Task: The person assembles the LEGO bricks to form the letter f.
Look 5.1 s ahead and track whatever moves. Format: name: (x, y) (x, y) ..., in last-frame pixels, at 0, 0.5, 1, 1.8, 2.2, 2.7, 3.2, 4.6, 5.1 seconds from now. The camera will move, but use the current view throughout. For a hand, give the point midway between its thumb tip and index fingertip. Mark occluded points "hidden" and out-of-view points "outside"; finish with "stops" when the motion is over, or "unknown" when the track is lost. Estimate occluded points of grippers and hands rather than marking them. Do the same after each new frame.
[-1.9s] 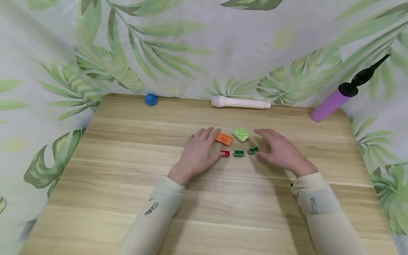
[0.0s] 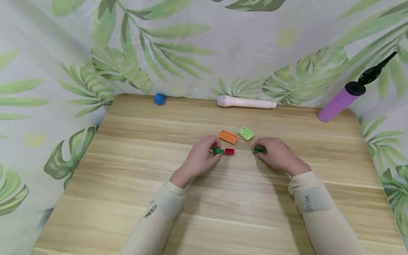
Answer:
small dark green LEGO brick: (259, 150) (256, 148) (254, 146) (252, 145) (253, 142) (248, 139) (250, 136) (230, 144) (219, 153)
right hand: (247, 151) (244, 148) (243, 148) (241, 147) (239, 143) (236, 141) (239, 137) (221, 145) (211, 153)

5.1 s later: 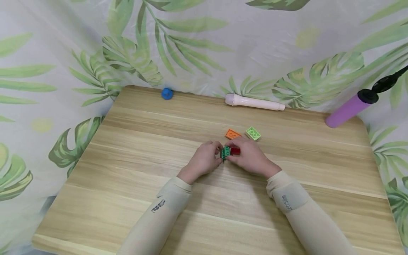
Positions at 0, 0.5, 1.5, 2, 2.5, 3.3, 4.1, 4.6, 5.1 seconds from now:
orange LEGO brick: (233, 135) (233, 135) (233, 135) (233, 135) (233, 135) (235, 137) (244, 135) (249, 136) (243, 141)
right hand: (218, 152) (216, 153) (216, 153) (231, 145) (232, 140) (229, 139) (236, 135) (235, 138) (227, 141)

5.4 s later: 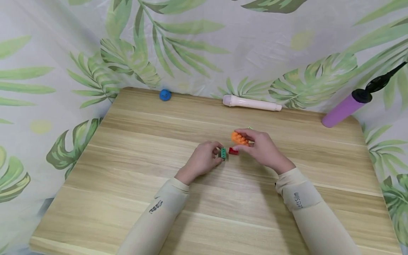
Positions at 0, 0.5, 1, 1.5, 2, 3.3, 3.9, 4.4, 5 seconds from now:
orange LEGO brick: (240, 139) (238, 138) (246, 132) (246, 132) (238, 139) (226, 148) (227, 150) stops
right hand: (226, 140) (226, 138) (235, 133) (235, 132) (228, 140) (220, 150) stops

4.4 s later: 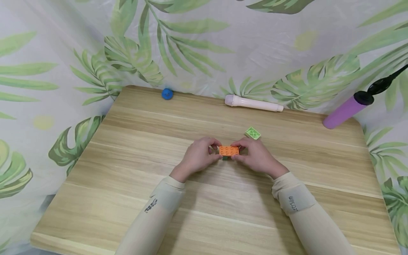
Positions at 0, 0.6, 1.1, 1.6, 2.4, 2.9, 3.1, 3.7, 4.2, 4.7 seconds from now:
small red LEGO brick: (237, 151) (237, 151) (237, 151) (237, 151) (237, 151) (237, 151) (237, 151) (239, 152) (245, 143) (243, 141)
right hand: (224, 152) (224, 152) (223, 152) (223, 153) (235, 148) (242, 143) (240, 143) (231, 152) (237, 145) (234, 143)

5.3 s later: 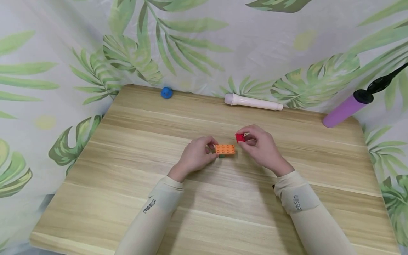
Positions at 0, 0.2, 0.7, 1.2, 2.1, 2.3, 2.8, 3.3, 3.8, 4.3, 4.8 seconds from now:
small red LEGO brick: (240, 137) (240, 136) (242, 131) (233, 136) (224, 147) stops
right hand: (230, 139) (231, 138) (234, 131) (224, 138) (214, 147) stops

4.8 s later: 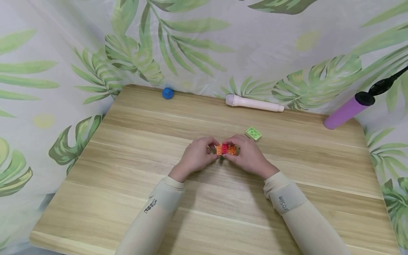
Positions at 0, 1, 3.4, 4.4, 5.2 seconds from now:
lime green LEGO brick: (253, 134) (253, 134) (252, 135) (231, 145) (233, 145)
right hand: (215, 150) (247, 136) (242, 136) (220, 146) (221, 147)

